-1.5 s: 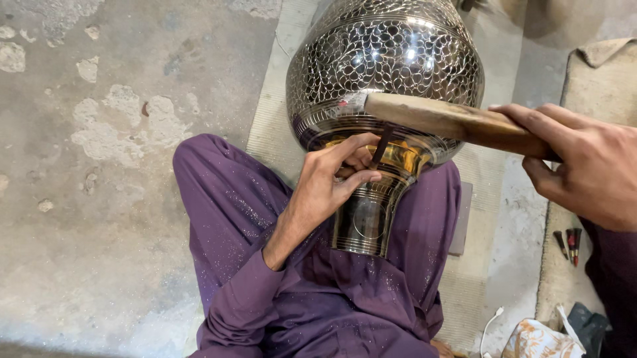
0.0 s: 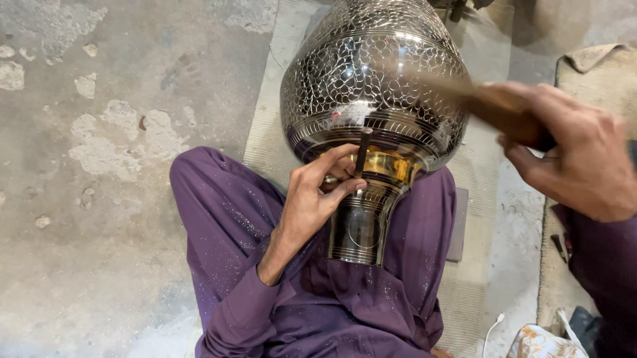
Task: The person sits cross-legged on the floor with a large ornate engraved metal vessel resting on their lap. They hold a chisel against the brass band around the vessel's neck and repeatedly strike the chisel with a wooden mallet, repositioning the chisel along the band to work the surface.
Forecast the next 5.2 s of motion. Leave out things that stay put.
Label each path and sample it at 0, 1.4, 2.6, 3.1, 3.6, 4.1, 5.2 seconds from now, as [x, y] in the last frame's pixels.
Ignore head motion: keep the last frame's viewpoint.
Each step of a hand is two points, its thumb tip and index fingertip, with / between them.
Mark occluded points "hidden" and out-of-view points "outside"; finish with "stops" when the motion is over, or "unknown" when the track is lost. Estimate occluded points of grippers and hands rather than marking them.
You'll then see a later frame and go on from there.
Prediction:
wooden mallet stick: [483, 104] [468, 83] [472, 81] [453, 67] [457, 76] [449, 132] [457, 172]
small dark metal chisel: [361, 157] [351, 156] [350, 159] [343, 158] [342, 158] [356, 182] [384, 195]
left hand: [363, 185]/[357, 147] [353, 182]/[346, 144] [353, 182]/[346, 146] [349, 182]/[337, 147] [348, 184]/[334, 149] [361, 210]/[354, 170] [370, 222]/[383, 185]
right hand: [505, 138]/[504, 88] [504, 131]/[493, 80] [506, 129]/[481, 95] [501, 123]/[478, 81] [506, 127]/[479, 94] [479, 174]/[477, 126] [471, 207]/[472, 171]

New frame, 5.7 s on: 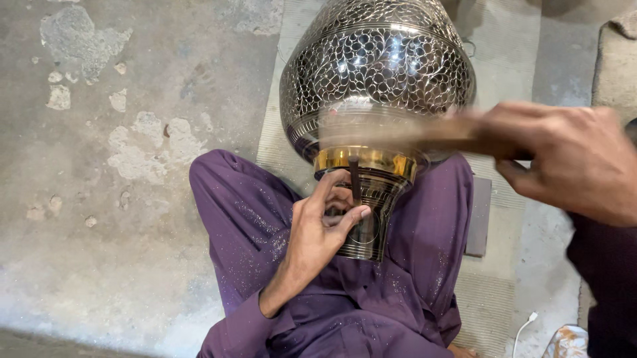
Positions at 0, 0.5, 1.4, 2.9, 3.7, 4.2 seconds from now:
wooden mallet stick: [433, 132] [432, 132] [465, 191] [533, 180] [472, 76] [405, 87]
small dark metal chisel: [355, 184] [354, 184] [400, 193] [406, 193] [376, 172] [350, 176]
left hand: [367, 209]/[352, 174] [366, 209]/[349, 173] [383, 219]/[406, 181] [382, 215]/[404, 182] [374, 202]/[371, 165] [365, 201]/[344, 168]
right hand: [503, 158]/[465, 115] [509, 151]/[472, 112] [482, 220]/[489, 182] [493, 205]/[515, 174] [485, 154]/[485, 105] [456, 125]/[432, 85]

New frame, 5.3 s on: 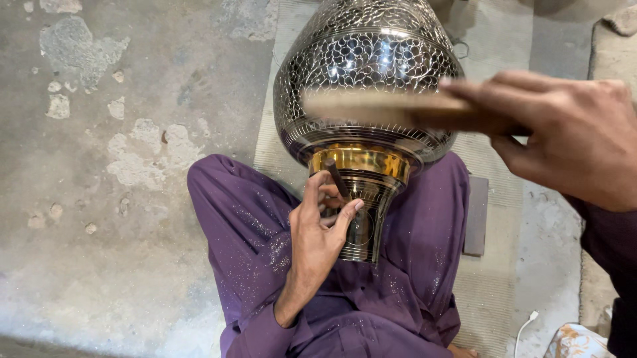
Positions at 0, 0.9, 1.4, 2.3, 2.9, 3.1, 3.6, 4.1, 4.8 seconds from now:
wooden mallet stick: [423, 110] [453, 108] [456, 87] [482, 152] [482, 200] [486, 197] [544, 181] [441, 191] [486, 176]
small dark metal chisel: [338, 182] [351, 178] [358, 179] [383, 184] [402, 200] [398, 193] [405, 199] [385, 191] [395, 201]
left hand: [359, 202]/[335, 173] [363, 203]/[345, 170] [366, 204]/[355, 167] [375, 213]/[383, 175] [380, 224]/[405, 186] [380, 223]/[402, 180] [381, 222]/[405, 184] [372, 220]/[385, 180] [378, 226]/[397, 188]
right hand: [495, 131]/[454, 88] [496, 143]/[453, 110] [502, 140]/[496, 74] [478, 197]/[479, 154] [477, 221]/[495, 195] [480, 225]/[500, 198] [489, 218]/[503, 194] [478, 226]/[474, 185] [488, 213]/[499, 176]

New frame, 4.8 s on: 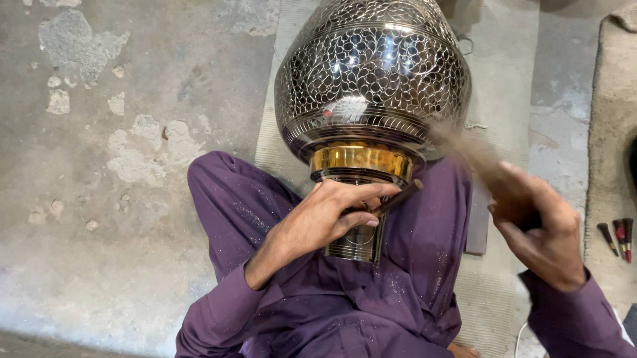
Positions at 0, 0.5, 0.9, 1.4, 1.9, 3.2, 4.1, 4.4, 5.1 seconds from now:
wooden mallet stick: [490, 174] [494, 156] [433, 153] [427, 141] [406, 111] [422, 145] [443, 178] [459, 199] [467, 253]
small dark metal chisel: [397, 199] [388, 194] [363, 184] [335, 197] [333, 200] [348, 194] [378, 193] [393, 203] [403, 239]
left hand: [380, 224]/[399, 186] [373, 217]/[388, 181] [365, 214]/[360, 175] [355, 218]/[331, 186] [352, 219]/[331, 188] [361, 215]/[343, 183] [373, 222]/[376, 181] [377, 226]/[395, 189] [376, 246]/[412, 227]
right hand: [491, 212]/[502, 175] [490, 198]/[495, 155] [485, 170]/[471, 137] [471, 132]/[417, 106] [473, 131]/[424, 85] [496, 152]/[451, 120] [483, 212]/[479, 159] [484, 226]/[492, 182] [480, 264]/[497, 249]

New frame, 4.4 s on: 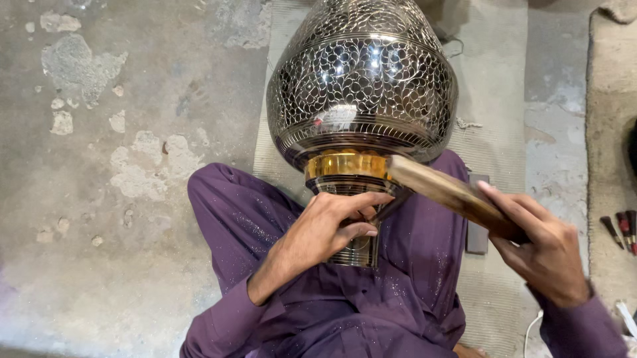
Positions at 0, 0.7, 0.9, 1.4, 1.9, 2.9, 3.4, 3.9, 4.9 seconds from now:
wooden mallet stick: [458, 199] [470, 253] [468, 260] [510, 257] [500, 287] [489, 270] [479, 206] [458, 179] [399, 105]
small dark metal chisel: [390, 206] [402, 241] [404, 248] [409, 232] [408, 254] [404, 243] [393, 209] [372, 192] [332, 191]
left hand: [376, 230]/[391, 192] [375, 250]/[411, 229] [377, 249]/[413, 237] [378, 239]/[414, 222] [375, 249]/[412, 243] [373, 244]/[409, 231] [372, 230]/[395, 198] [365, 218]/[369, 183] [350, 214]/[330, 182]
right hand: [484, 224]/[489, 180] [484, 263]/[500, 247] [479, 260]/[506, 243] [434, 263]/[444, 261] [470, 277]/[484, 266] [500, 277]/[519, 263] [500, 248]/[519, 213] [506, 213]/[501, 167] [472, 137]/[437, 109]

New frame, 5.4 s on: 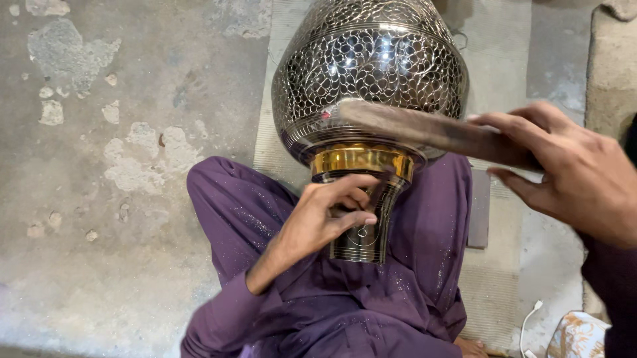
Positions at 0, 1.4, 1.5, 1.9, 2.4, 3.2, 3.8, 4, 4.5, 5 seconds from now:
wooden mallet stick: [443, 134] [563, 275] [472, 264] [560, 299] [510, 247] [511, 264] [470, 208] [469, 166] [409, 145] [427, 154]
small dark metal chisel: [378, 192] [410, 243] [400, 244] [413, 201] [418, 248] [417, 234] [369, 188] [360, 184] [355, 184] [372, 188]
left hand: [374, 218]/[377, 178] [377, 244]/[413, 229] [374, 244]/[412, 233] [386, 227]/[412, 196] [384, 246]/[420, 237] [382, 237]/[413, 223] [369, 215]/[373, 177] [367, 211]/[358, 175] [363, 211]/[350, 177] [371, 218]/[371, 179]
right hand: [501, 165]/[481, 116] [503, 255]/[523, 252] [497, 265]/[509, 256] [477, 270]/[504, 270] [439, 267]/[448, 267] [450, 267]/[460, 266] [450, 255]/[467, 236] [463, 223]/[478, 187] [475, 174]/[451, 133] [468, 190]/[461, 160]

